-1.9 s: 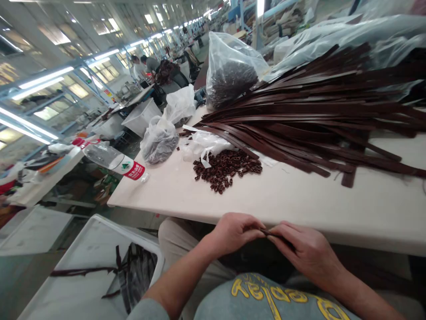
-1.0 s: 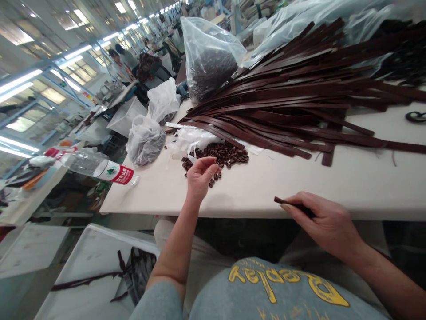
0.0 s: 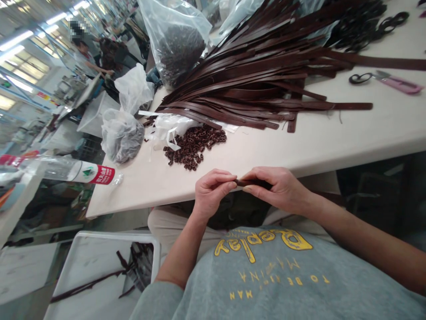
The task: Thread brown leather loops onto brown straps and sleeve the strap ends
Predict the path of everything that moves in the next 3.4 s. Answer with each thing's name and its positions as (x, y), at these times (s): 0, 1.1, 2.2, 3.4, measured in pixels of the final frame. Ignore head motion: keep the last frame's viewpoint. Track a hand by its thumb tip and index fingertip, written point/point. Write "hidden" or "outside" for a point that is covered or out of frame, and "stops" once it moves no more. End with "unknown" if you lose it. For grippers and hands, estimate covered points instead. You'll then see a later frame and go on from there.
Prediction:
long brown leather strap: (256, 183) (249, 191) (234, 195) (324, 172)
small brown leather loop: (236, 181) (233, 187) (250, 197) hidden
left hand: (237, 184)/(236, 179) (233, 188)/(232, 183) (251, 201)/(249, 195) (254, 209)/(258, 212)
right hand: (245, 186)/(241, 185) (249, 196)/(249, 194) (245, 200)/(250, 206) unknown

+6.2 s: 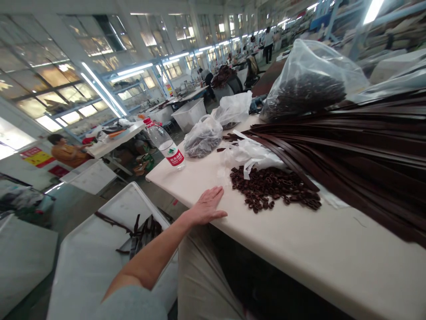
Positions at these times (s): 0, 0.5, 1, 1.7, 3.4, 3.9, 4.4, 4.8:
translucent plastic sleeve: hidden (222, 176) (229, 194) (282, 242) hidden hidden hidden hidden
left hand: (227, 213)/(224, 192) (219, 180)/(217, 178) (230, 207)/(232, 205) (295, 265)/(285, 262) (234, 174)/(227, 161) (228, 169)/(222, 161) (234, 162)/(228, 155) (224, 184)/(222, 172)

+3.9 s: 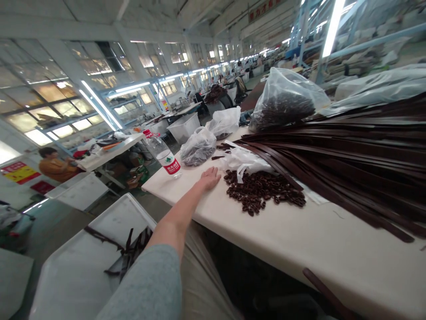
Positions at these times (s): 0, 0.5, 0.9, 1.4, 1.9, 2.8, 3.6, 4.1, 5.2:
long brown leather strap: hidden hidden hidden outside outside outside outside outside (330, 314)
translucent plastic sleeve: hidden hidden hidden outside (322, 290) (322, 283) (319, 282) (289, 260) (308, 271)
left hand: (222, 175)/(217, 169) (228, 169)/(222, 163) (219, 190)/(217, 179) (305, 298)/(297, 301) (343, 308)/(326, 294) (318, 268)/(315, 273) (313, 261)/(314, 268) (312, 288)/(309, 287) outside/(343, 307)

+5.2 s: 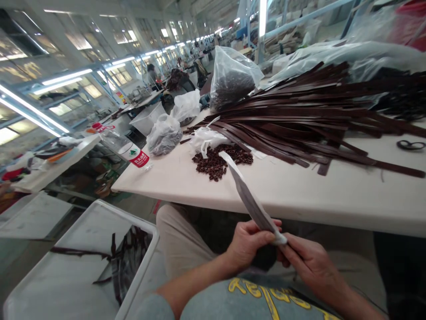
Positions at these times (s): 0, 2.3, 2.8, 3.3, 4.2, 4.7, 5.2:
long brown leather strap: (265, 222) (295, 230) (279, 228) (274, 227) (270, 236) (285, 231) (281, 216)
translucent plastic sleeve: (253, 203) hidden (353, 259) (341, 255) (346, 259) (354, 266) (356, 255)
small brown leather loop: hidden hidden hidden hidden hidden (212, 176) (241, 195)
left hand: (269, 225)/(271, 215) (253, 210)/(247, 208) (259, 216)/(262, 221) (260, 221)/(262, 226) (251, 226)/(254, 224) (212, 178)/(214, 176) (239, 197)/(239, 190)

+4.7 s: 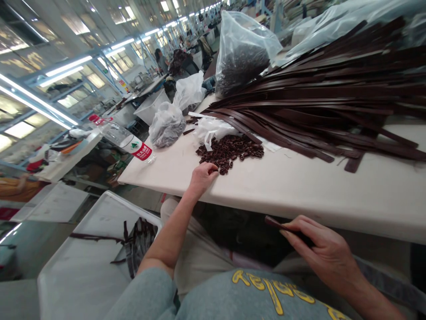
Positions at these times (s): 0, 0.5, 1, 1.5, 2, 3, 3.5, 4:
long brown leather strap: (300, 236) (296, 221) (300, 226) (299, 228) (292, 229) (281, 233) (264, 226) (256, 225)
translucent plastic sleeve: (389, 288) (400, 282) (412, 297) (418, 307) (404, 301) hidden hidden hidden
small brown leather loop: (217, 171) (249, 194) (263, 204) (266, 212) (273, 221) (261, 217) (277, 235) (277, 237)
left hand: (216, 173)/(219, 170) (246, 197)/(246, 188) (262, 208)/(254, 199) (268, 217)/(259, 204) (274, 224)/(271, 212) (262, 219)/(259, 209) (277, 239)/(276, 228) (275, 239)/(275, 230)
right hand: (284, 231)/(280, 231) (282, 214)/(279, 217) (283, 218)/(280, 221) (280, 222)/(279, 227) (277, 223)/(273, 225) (277, 239)/(275, 228) (277, 240)/(274, 245) (272, 239)/(269, 241)

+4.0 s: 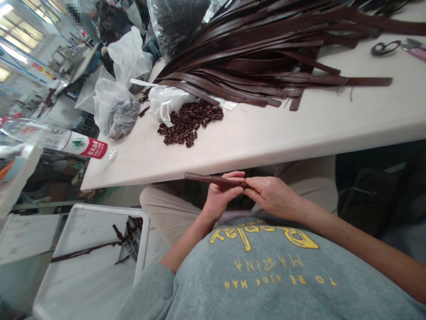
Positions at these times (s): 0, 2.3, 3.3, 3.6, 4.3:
long brown leather strap: hidden (234, 93) (299, 156) (279, 181) (244, 179)
right hand: (241, 189)/(240, 191) (257, 105)/(256, 103) unknown

